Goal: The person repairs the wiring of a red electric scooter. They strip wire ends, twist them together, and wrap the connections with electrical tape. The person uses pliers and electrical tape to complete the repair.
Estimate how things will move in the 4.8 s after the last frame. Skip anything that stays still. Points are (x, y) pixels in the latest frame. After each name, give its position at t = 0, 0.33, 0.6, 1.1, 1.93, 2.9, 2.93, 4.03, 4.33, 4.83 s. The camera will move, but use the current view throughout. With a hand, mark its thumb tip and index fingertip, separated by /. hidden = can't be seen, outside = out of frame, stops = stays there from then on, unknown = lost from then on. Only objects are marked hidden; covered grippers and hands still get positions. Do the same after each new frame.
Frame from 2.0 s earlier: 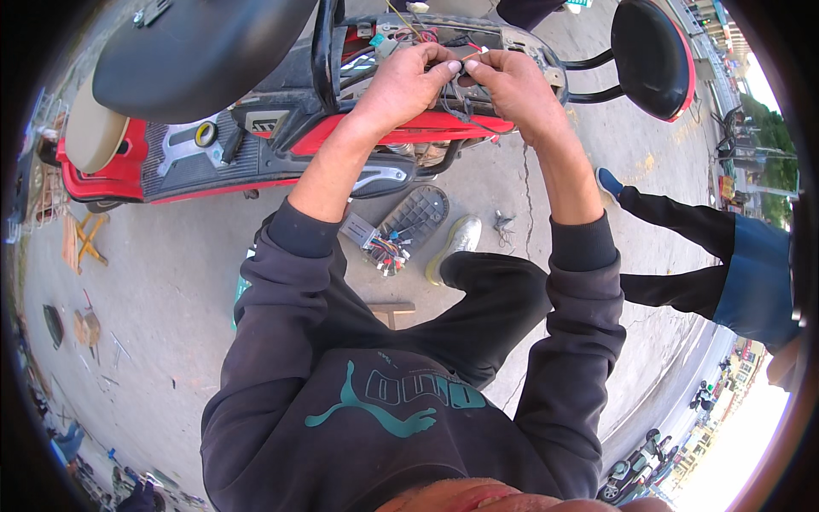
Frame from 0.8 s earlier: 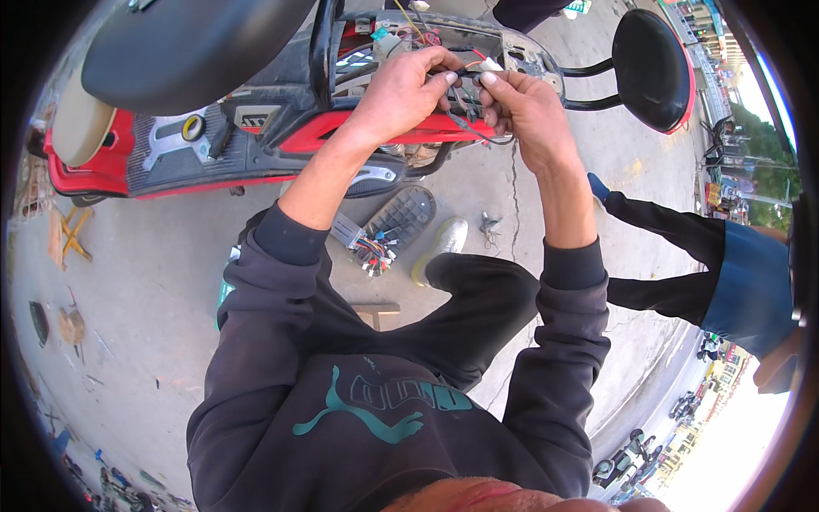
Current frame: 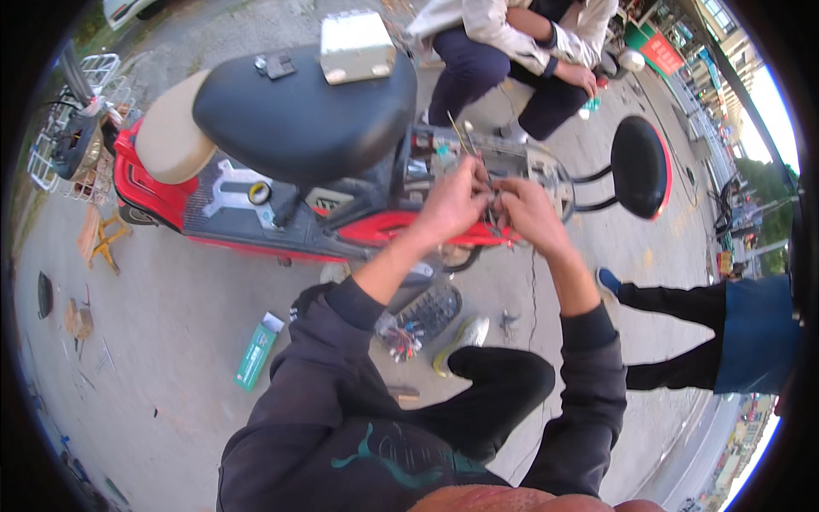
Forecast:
scooter wire bundle with black-taped splice: (493, 197) (487, 190) (491, 196) (482, 197) (513, 199) (468, 187) (470, 189) (472, 189) (478, 188) (461, 183)
left hand: (486, 192)/(478, 179) (486, 194)/(480, 179) (483, 193)/(487, 184) (484, 191)/(483, 189) (502, 196)/(505, 191) (474, 190)/(469, 175) (473, 191)/(468, 175) (466, 197)/(466, 178) (479, 194)/(481, 178) (466, 177)/(461, 181)
right hand: (504, 193)/(491, 190) (494, 187)/(500, 182) (507, 199)/(497, 196) (490, 201)/(484, 204) (516, 199)/(522, 198) (478, 192)/(482, 188) (477, 194)/(482, 189) (490, 187)/(480, 184) (486, 189)/(476, 180) (479, 186)/(473, 180)

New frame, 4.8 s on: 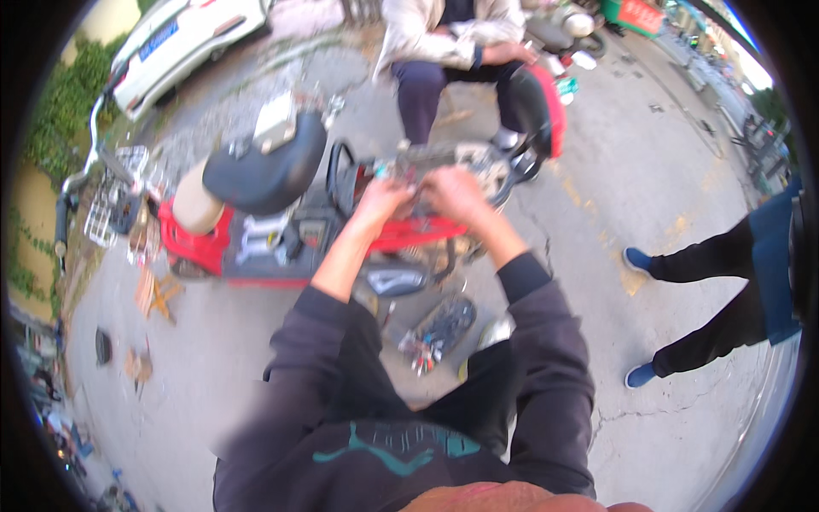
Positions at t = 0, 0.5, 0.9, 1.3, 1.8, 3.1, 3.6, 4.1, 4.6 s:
right hand: (432, 191)/(429, 188) (452, 75)/(468, 46) (417, 57)/(417, 16) (374, 79)/(378, 52) (432, 187)/(429, 176) (427, 203)/(427, 197) (432, 195)/(432, 189) stops

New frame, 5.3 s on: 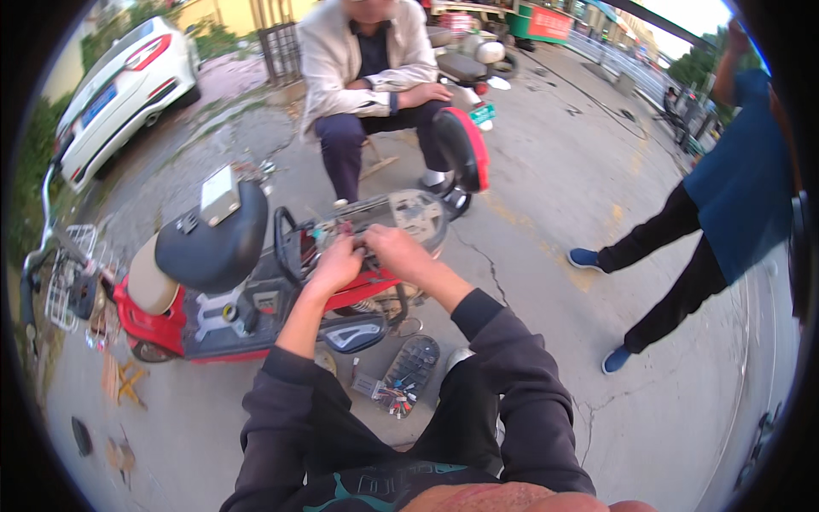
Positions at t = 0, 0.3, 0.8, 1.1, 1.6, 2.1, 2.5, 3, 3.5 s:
right hand: (372, 249)/(365, 242) (363, 248)/(359, 242) (365, 250)/(361, 244) (361, 250)/(361, 246) (359, 252)/(360, 242) (358, 250)/(360, 242) (354, 243)/(355, 235) (357, 244)/(360, 238) (365, 243)/(361, 237)

